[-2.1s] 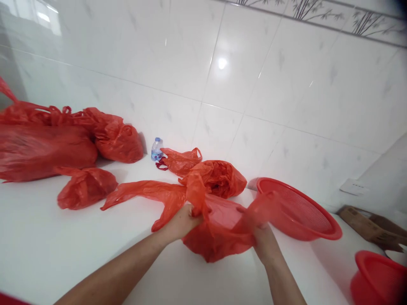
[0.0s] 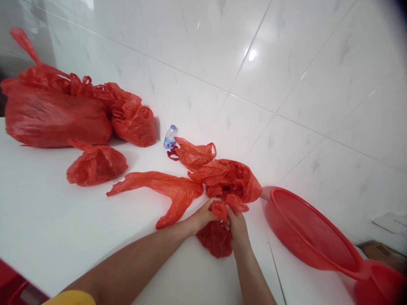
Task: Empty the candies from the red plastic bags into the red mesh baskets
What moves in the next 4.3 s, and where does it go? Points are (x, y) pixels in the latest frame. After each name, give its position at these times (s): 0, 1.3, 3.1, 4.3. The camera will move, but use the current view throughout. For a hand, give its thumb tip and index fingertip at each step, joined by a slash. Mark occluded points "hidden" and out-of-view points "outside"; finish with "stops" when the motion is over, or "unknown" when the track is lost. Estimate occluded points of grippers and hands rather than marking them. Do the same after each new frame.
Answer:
red plastic bag: (218, 230) (221, 239) (223, 235) (118, 170)
left hand: (228, 217)/(228, 202) (224, 223)/(225, 224) (242, 282)/(246, 278) (130, 182)/(137, 162)
right hand: (226, 204)/(227, 216) (227, 216)/(224, 214) (242, 215)/(239, 211) (238, 217)/(235, 214)

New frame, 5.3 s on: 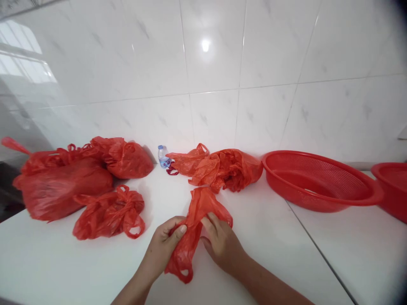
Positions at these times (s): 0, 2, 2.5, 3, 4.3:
red plastic bag: (197, 225) (233, 231) (236, 245) (234, 231) (234, 216)
red mesh basket: (318, 180) (318, 180) (318, 180) (318, 180) (332, 195)
bunch of wrapped candies: hidden hidden (314, 189) (314, 189) (323, 217)
left hand: (186, 224)/(191, 227) (222, 212)/(217, 219) (239, 238)/(246, 224) (226, 219)/(223, 198) (230, 235)/(242, 236)

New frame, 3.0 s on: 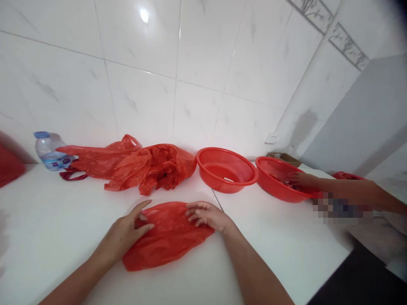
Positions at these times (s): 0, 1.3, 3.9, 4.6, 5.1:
red plastic bag: (167, 234) (167, 218) (169, 240) (170, 248) (166, 251)
red mesh basket: (226, 169) (237, 183) (231, 213) stops
bunch of wrapped candies: (228, 180) (231, 201) (212, 190) (158, 229) (161, 233)
left hand: (154, 227)/(153, 203) (158, 243)/(171, 238) (133, 221)/(130, 207) stops
right hand: (196, 213)/(188, 208) (241, 221)/(236, 212) (208, 199)/(201, 196) (173, 230)/(157, 214) (178, 226)/(170, 209)

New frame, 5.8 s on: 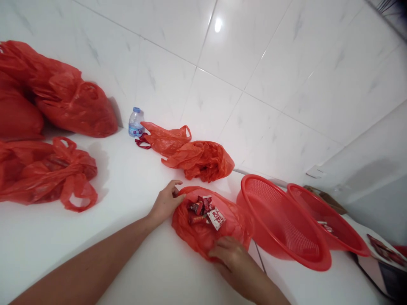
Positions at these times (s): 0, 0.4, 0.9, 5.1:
red mesh basket: (284, 221) (284, 221) (286, 226) (275, 192)
right hand: (218, 261)/(210, 264) (236, 239)/(230, 229) (276, 247)/(275, 235) (289, 221)/(292, 217)

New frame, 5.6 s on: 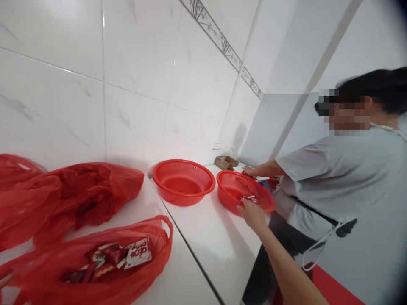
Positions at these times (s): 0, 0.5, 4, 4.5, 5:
red plastic bag: hidden (98, 283) (53, 304) outside outside
red mesh basket: (245, 194) (248, 209) (215, 216) stops
bunch of wrapped candies: (249, 199) (247, 219) hidden hidden hidden
right hand: (240, 205)/(241, 201) (223, 227)/(222, 219) (76, 245)/(47, 262) (84, 250)/(59, 251) (62, 275)/(62, 249)

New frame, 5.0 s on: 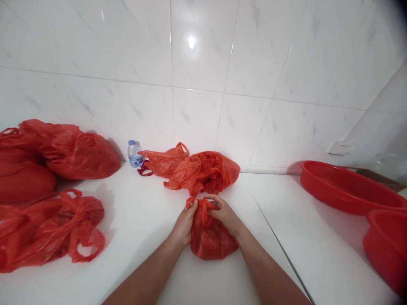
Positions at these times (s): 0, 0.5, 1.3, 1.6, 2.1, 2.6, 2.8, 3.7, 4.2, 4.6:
red plastic bag: (211, 233) (215, 238) (226, 233) (235, 241) (144, 223) (61, 222) (52, 221) stops
red plastic bag: (184, 174) (184, 174) (184, 174) (184, 174) (184, 174) (184, 174) (184, 174) (175, 194) (186, 216) (181, 205)
left hand: (200, 200)/(203, 202) (212, 219)/(220, 216) (228, 256)/(236, 263) (235, 255)/(234, 229) (124, 235)/(138, 213) (67, 228)/(59, 206) (111, 213)/(121, 189) (166, 184)/(166, 179) (183, 204)/(182, 205) (167, 196)/(168, 194)
right hand: (207, 213)/(205, 198) (212, 208)/(208, 204) (228, 199)/(227, 195) (231, 197)/(229, 195) (230, 198)/(229, 195) (222, 203)/(218, 200) (204, 208)/(201, 195) (201, 202)/(198, 191) (184, 215)/(189, 222) (205, 198)/(206, 202)

